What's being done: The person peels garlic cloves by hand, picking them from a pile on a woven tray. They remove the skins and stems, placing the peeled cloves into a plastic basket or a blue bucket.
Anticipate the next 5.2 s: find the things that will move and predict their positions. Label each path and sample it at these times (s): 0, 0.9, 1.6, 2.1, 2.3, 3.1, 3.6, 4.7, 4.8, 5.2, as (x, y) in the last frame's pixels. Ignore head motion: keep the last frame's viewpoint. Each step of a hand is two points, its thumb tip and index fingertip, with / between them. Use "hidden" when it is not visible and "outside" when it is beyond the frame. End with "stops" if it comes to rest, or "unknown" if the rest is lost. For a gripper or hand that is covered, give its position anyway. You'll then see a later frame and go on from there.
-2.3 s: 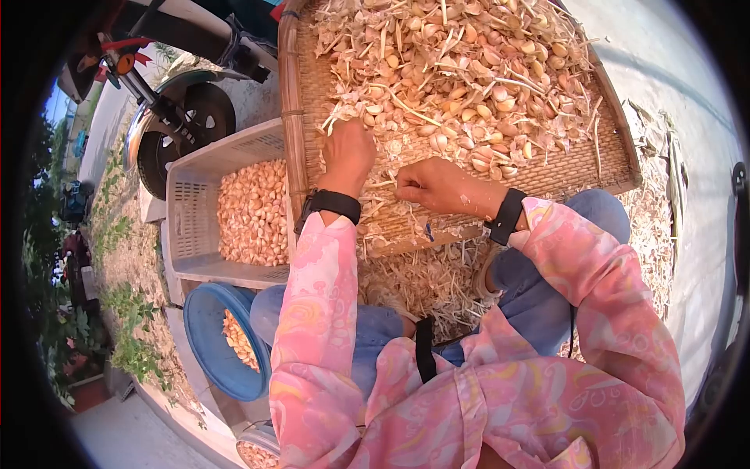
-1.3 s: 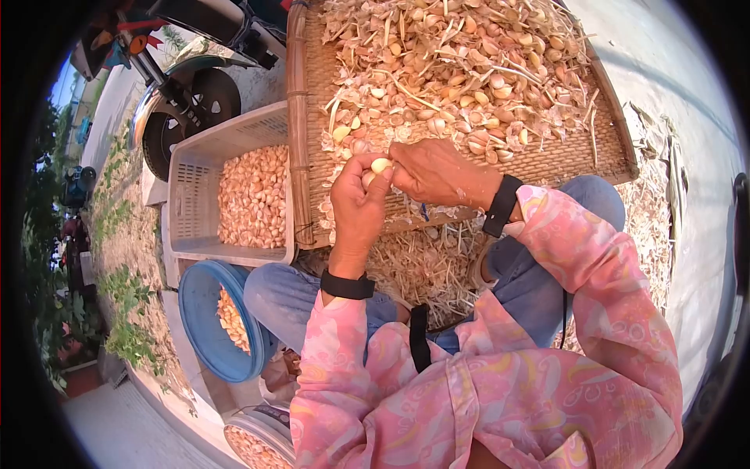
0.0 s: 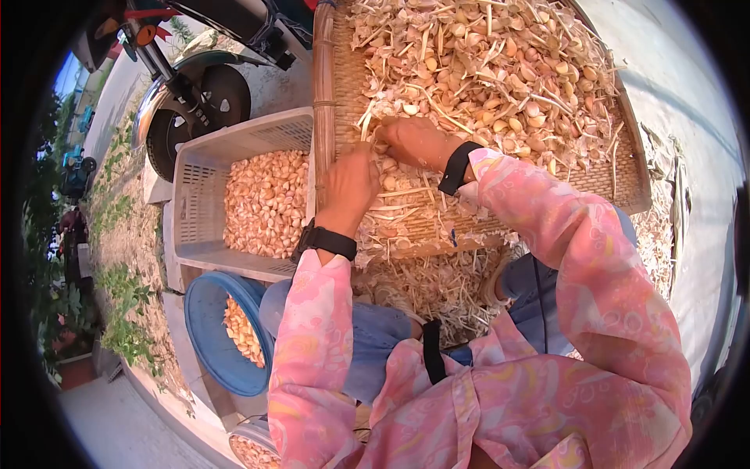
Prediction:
small brownish garlic clove: hidden hidden hidden (427, 183) (414, 206) hidden hidden hidden hidden hidden
left hand: (371, 164)/(366, 151) (428, 198)/(423, 184) (398, 163)/(394, 156) (416, 184)/(416, 176) (401, 198)/(406, 185) (233, 322)/(226, 319) (392, 209)/(394, 197) (372, 187)/(369, 176) (376, 189)/(373, 176) (236, 297)/(234, 284)
right hand: (393, 148)/(387, 141) (434, 201)/(437, 191) (433, 175)/(430, 161) (428, 190)/(429, 181) (433, 202)/(431, 199) (401, 190)/(389, 183) (407, 209)/(405, 199) (426, 214)/(433, 208) (427, 202)/(433, 197) (429, 164)/(432, 160)

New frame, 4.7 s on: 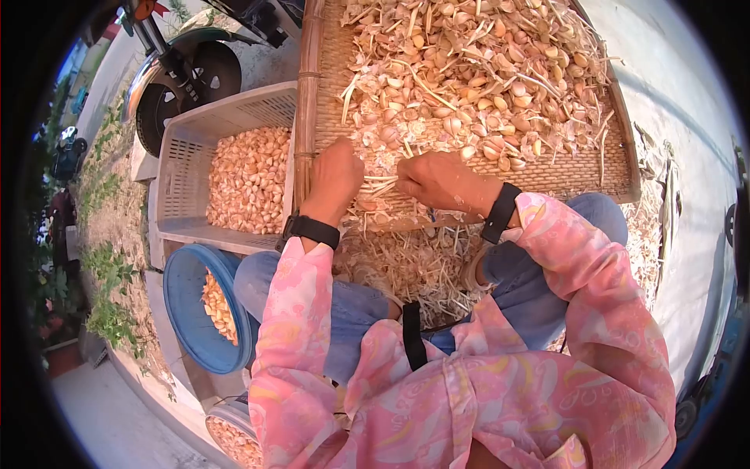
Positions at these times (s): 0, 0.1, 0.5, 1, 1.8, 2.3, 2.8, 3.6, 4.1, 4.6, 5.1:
small pale garlic clove: hidden hidden hidden hidden (391, 160) (378, 163) (383, 156) (243, 231) hidden hidden hidden
left hand: (351, 156)/(349, 146) (354, 158)/(352, 145) (208, 263)/(208, 250) (278, 197)/(278, 187) (396, 166)/(394, 156) (381, 168)/(380, 149) (368, 157)/(381, 152) (234, 233)/(238, 226) (258, 188)/(260, 181) (366, 116)/(368, 106) (349, 151)/(351, 147)
right hand: (403, 184)/(411, 179) (404, 170)/(411, 167) (408, 133)/(412, 130) (379, 120)/(377, 109) (402, 177)/(403, 162) (407, 140)/(396, 135) (387, 162)/(379, 151) (404, 165)/(415, 160) (371, 125)/(375, 121) (411, 132)/(413, 133) (418, 117)/(422, 120)

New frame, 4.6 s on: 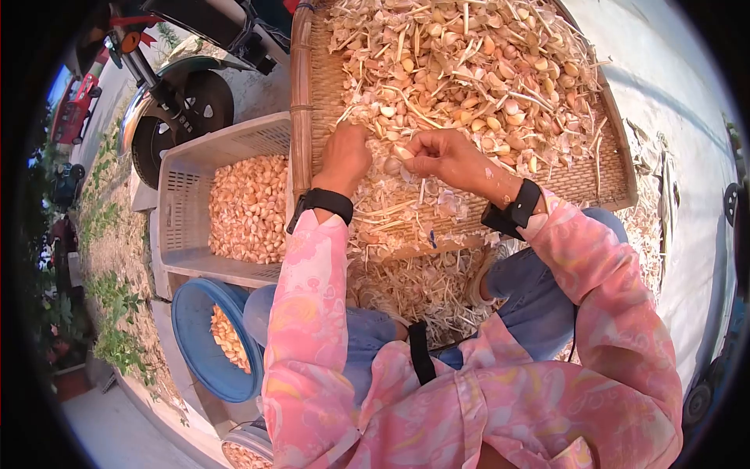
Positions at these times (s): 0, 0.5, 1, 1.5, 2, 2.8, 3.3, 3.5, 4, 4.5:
pinkish white garlic clove: (403, 152) (411, 139) hidden hidden hidden hidden hidden hidden hidden (413, 154)
small brownish garlic clove: hidden hidden hidden (391, 161) (400, 178) (370, 179) (355, 198) (331, 194) hidden hidden
long dry garlic stem: (345, 115) (340, 138) (355, 149) stops
left hand: (361, 147)/(362, 136) (347, 185)/(349, 181) (249, 192)/(240, 178) (389, 164)/(390, 161) (391, 174)/(400, 178) (357, 177)/(366, 171) (348, 204)/(346, 187) (323, 203)/(323, 186) outside/(498, 448) outside
right hand: (408, 165)/(410, 166) (413, 148)/(418, 150) (399, 173)/(393, 161) (400, 169)/(398, 156) (404, 183)/(412, 173) (393, 171)/(391, 163) (399, 156)/(390, 148) (391, 167)/(383, 164) (400, 141)/(389, 149) (416, 127)/(396, 144)

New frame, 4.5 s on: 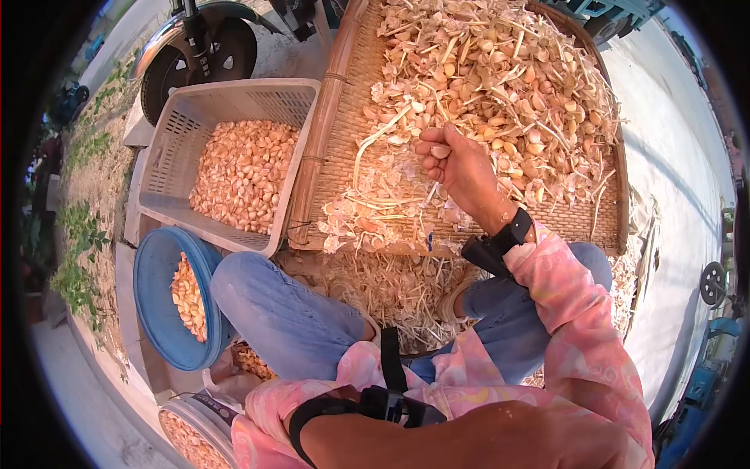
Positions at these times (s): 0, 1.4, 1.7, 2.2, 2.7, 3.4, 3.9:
pinkish white garlic clove: (441, 151) hidden (255, 134) hidden hidden hidden hidden
right hand: (450, 126)/(427, 137) (381, 218)/(362, 186) (406, 164)/(398, 144) (421, 159)/(414, 152) (399, 178)/(396, 172) (340, 149)/(332, 115) (401, 259)/(391, 243)

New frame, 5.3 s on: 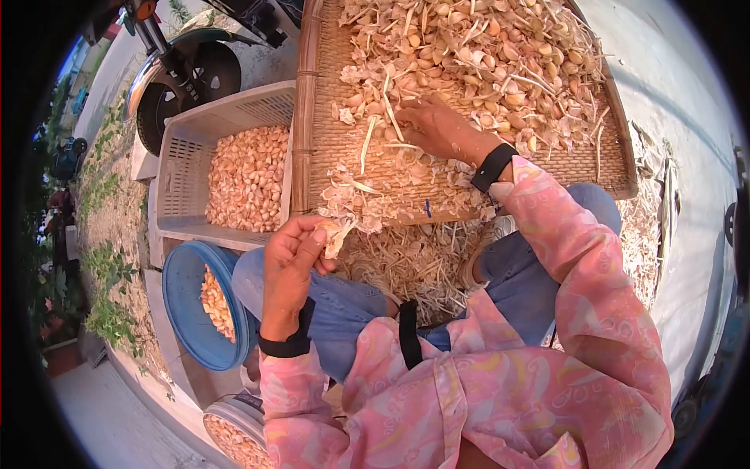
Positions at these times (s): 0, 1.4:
left hand: (321, 230)/(328, 224) (358, 141)/(354, 142)
right hand: (413, 134)/(401, 118) (407, 112)/(404, 109)

